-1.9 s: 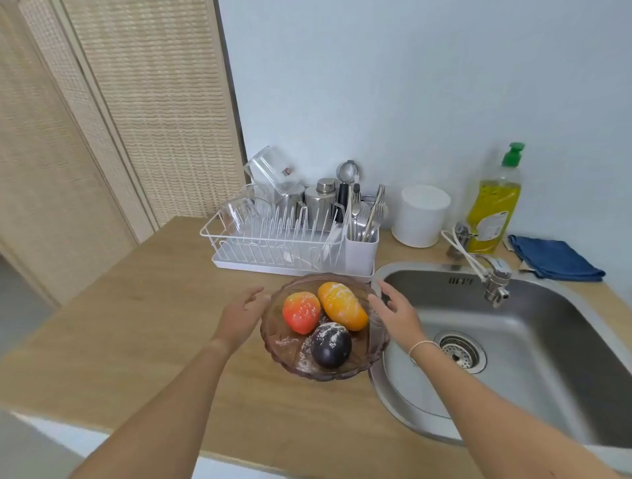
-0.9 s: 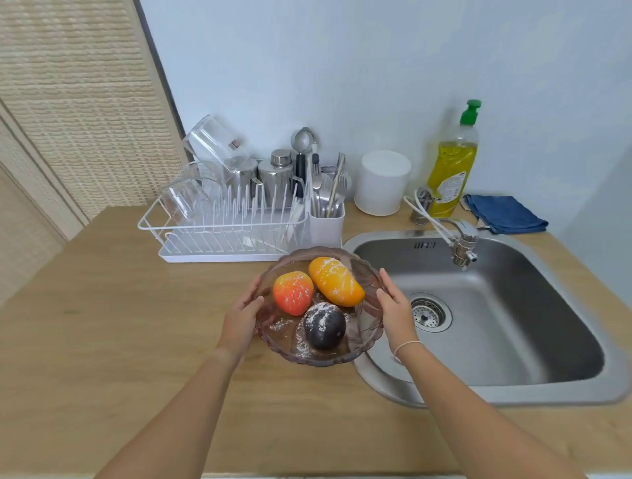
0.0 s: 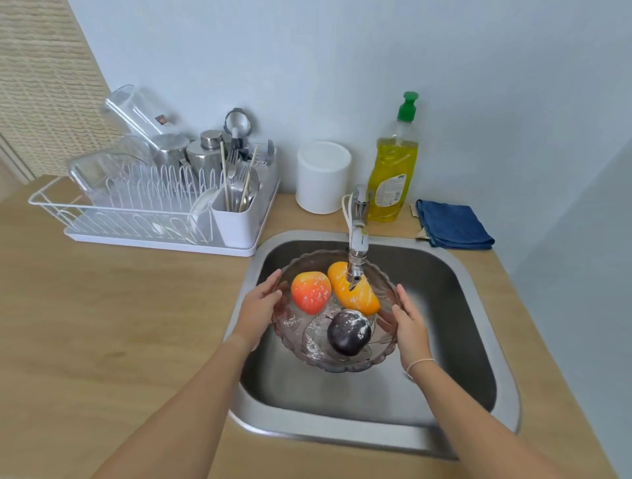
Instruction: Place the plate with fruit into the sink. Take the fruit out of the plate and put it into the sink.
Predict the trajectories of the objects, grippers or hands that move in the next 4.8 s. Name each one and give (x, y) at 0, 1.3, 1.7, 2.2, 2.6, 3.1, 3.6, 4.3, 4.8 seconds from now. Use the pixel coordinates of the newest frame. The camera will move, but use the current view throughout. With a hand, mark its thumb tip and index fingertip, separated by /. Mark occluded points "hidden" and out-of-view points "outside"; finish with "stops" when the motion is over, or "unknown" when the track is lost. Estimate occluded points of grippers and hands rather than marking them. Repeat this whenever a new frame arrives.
pink glass scalloped plate: (336, 311) (331, 333) stops
red-yellow apple: (311, 292) (310, 315) (308, 316) (309, 314) (310, 314) (310, 312) (321, 289) (380, 271) (388, 284)
dark purple plum: (349, 332) (335, 348) (332, 351) (332, 348) (331, 347) (331, 347) (364, 315) (415, 302) (415, 302)
yellow mango: (354, 289) (346, 312) stops
left hand: (279, 293)/(281, 271) (279, 318)/(284, 295) (282, 317)/(284, 295) (305, 327)/(298, 290) (307, 332)/(300, 292) (311, 328)/(302, 293) (326, 307)/(311, 275) (389, 287)/(371, 258) (389, 297)/(380, 268)
right hand: (394, 306)/(397, 285) (375, 330)/(378, 311) (374, 333)/(378, 311) (336, 351)/(349, 310) (324, 366)/(341, 319) (323, 361)/(338, 326) (355, 332)/(372, 302) (403, 309)/(431, 295) (404, 308)/(432, 295)

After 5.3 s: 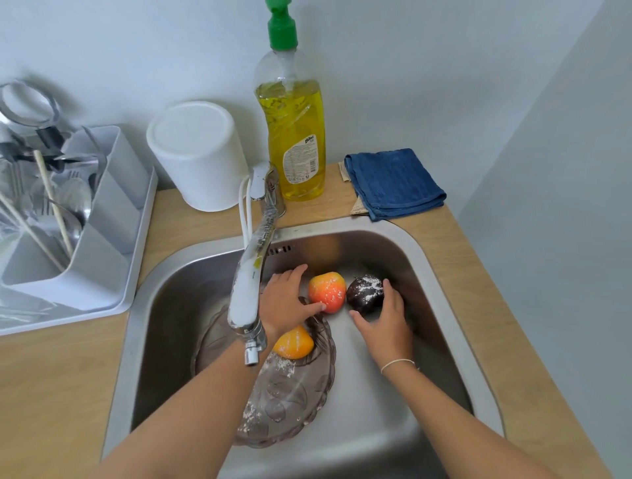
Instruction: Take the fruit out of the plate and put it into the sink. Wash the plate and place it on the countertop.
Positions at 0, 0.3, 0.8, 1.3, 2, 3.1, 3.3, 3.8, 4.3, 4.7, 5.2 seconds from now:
pink glass scalloped plate: (268, 372) (268, 372) (268, 372) (268, 372) (268, 372) (268, 372) (268, 372) (268, 372) (266, 369) (271, 364) (266, 356)
yellow mango: (291, 341) (291, 341) (287, 334) (290, 327) (365, 329) (363, 337) (364, 338) stops
left hand: (327, 303)/(304, 263) (278, 310)/(269, 302) (264, 346)/(261, 306) (255, 332)/(257, 301) (348, 338)/(352, 289) (322, 320)/(317, 290) (278, 322)/(271, 308) (224, 350)/(214, 319) (197, 364)/(206, 325) (204, 360)/(212, 322) (206, 326)/(222, 295)
right hand: (353, 309)/(387, 278) (326, 330)/(346, 295) (289, 364)/(302, 329) (298, 349)/(308, 317) (371, 360)/(382, 328) (364, 354)/(376, 321) (336, 359)/(348, 325) (315, 363)/(324, 325) (321, 352)/(324, 319) (317, 280)/(319, 252) (278, 207)/(280, 184)

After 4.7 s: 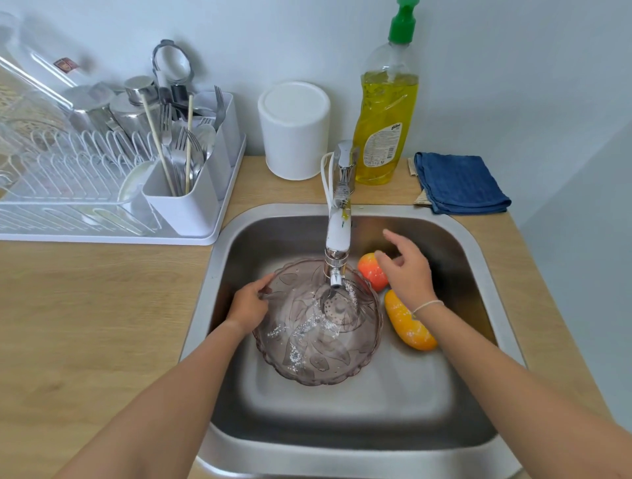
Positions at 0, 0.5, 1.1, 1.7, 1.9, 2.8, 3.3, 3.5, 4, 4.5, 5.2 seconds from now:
pink glass scalloped plate: (318, 322) (315, 313) (313, 310) (316, 310) (316, 310) (307, 311) (305, 313) (305, 310) (304, 316) (303, 315) (313, 315)
left hand: (260, 305)/(271, 275) (267, 277)/(285, 254) (272, 267)/(292, 247) (278, 268)/(289, 247) (278, 267)/(290, 247) (272, 265)/(289, 243) (269, 265)/(284, 245) (269, 262)/(284, 243) (270, 266)/(286, 248) (266, 268)/(280, 250) (264, 275)/(275, 253)
right hand: (379, 252)/(384, 229) (361, 178)/(365, 160) (342, 166)/(348, 156) (345, 153)/(349, 145) (344, 153)/(349, 146) (328, 319)/(334, 282) (313, 366)/(301, 342) (348, 319)/(335, 291) (321, 362)/(309, 340) (307, 373)/(303, 353) (369, 311)/(367, 279)

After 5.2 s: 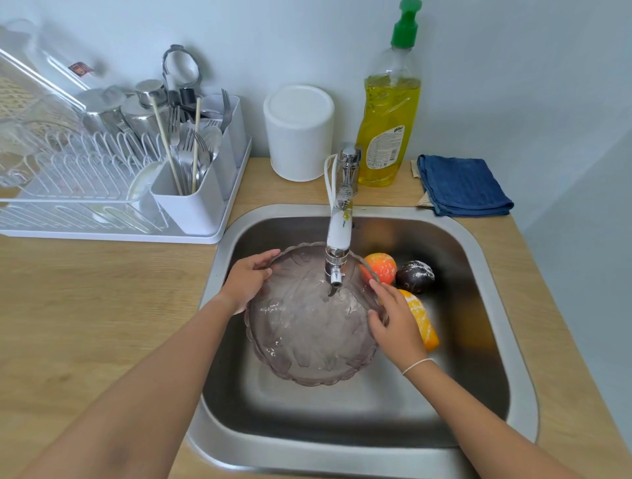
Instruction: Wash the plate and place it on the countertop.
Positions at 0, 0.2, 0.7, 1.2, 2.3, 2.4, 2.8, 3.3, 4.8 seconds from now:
pink glass scalloped plate: (315, 314) (317, 314) (323, 315) (331, 297) (331, 329) (330, 343) (334, 318) (334, 285) (326, 283)
left hand: (267, 274)/(278, 252) (267, 277)/(277, 256) (268, 287)/(271, 262) (298, 316)/(287, 280) (302, 294)/(309, 261) (308, 294)/(315, 265) (286, 293)/(289, 261) (308, 321)/(268, 279) (293, 312)/(283, 273)
right hand: (370, 311)/(369, 280) (365, 317)/(370, 274) (374, 307)/(371, 266) (381, 286)/(377, 246) (386, 303)/(372, 263) (382, 306)/(365, 266) (385, 297)/(378, 256) (386, 291)/(392, 250) (380, 288)/(389, 248)

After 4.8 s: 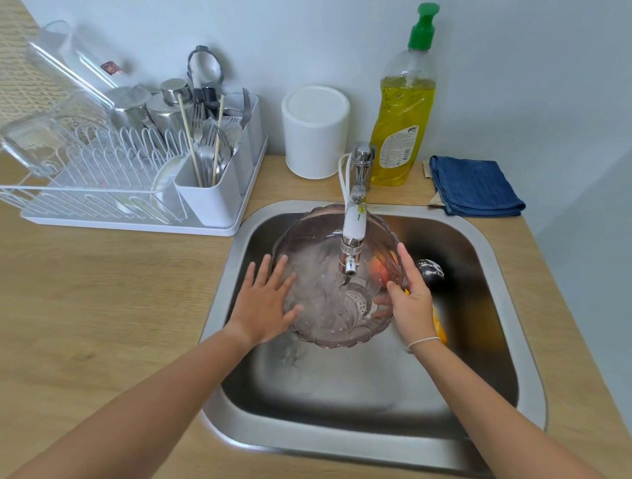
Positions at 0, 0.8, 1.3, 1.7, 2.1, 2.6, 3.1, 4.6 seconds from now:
pink glass scalloped plate: (338, 277) (338, 274) (337, 295) (336, 311) (332, 305) (339, 288) (336, 288) (335, 301)
left hand: (306, 303)/(295, 267) (366, 348)/(373, 317) (296, 313)/(299, 288) (282, 284)/(290, 245) (275, 281)/(283, 241) (275, 281)/(276, 239) (273, 282)/(275, 244) (271, 287)/(279, 252)
right hand: (390, 282)/(401, 244) (389, 286)/(402, 246) (390, 293)/(394, 254) (388, 304)/(387, 264) (385, 299)/(390, 261) (393, 285)/(396, 247) (391, 289)/(394, 252) (375, 212)/(375, 180)

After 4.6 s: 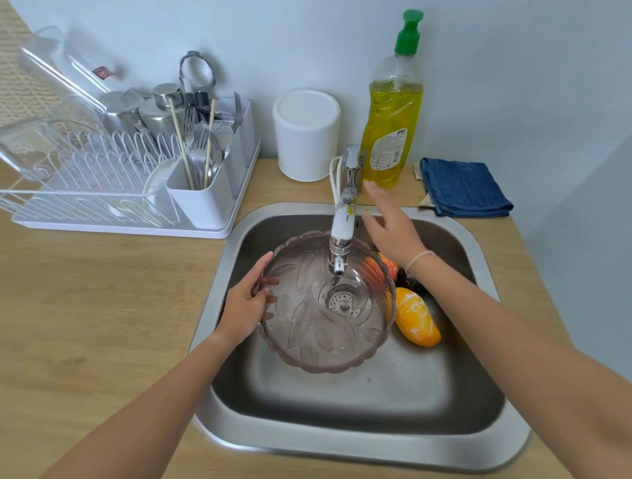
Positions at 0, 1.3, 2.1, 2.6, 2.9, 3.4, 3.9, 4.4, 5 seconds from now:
pink glass scalloped plate: (327, 302) (320, 309) (337, 295) (336, 291) (334, 290) (332, 290) (333, 292) (326, 306) (270, 298)
left hand: (263, 289)/(270, 254) (256, 289)/(265, 251) (268, 299)/(272, 258) (267, 297)/(276, 259) (265, 297)/(275, 260) (264, 296)/(274, 260) (264, 296)/(273, 258) (258, 278)/(264, 249) (200, 265)/(208, 244)
right hand: (364, 213)/(364, 182) (385, 298)/(378, 266) (402, 289)/(397, 248) (401, 292)/(401, 256) (399, 290)/(401, 254) (396, 291)/(397, 256) (397, 293)/(398, 256) (393, 295)/(390, 261) (342, 290)/(338, 266)

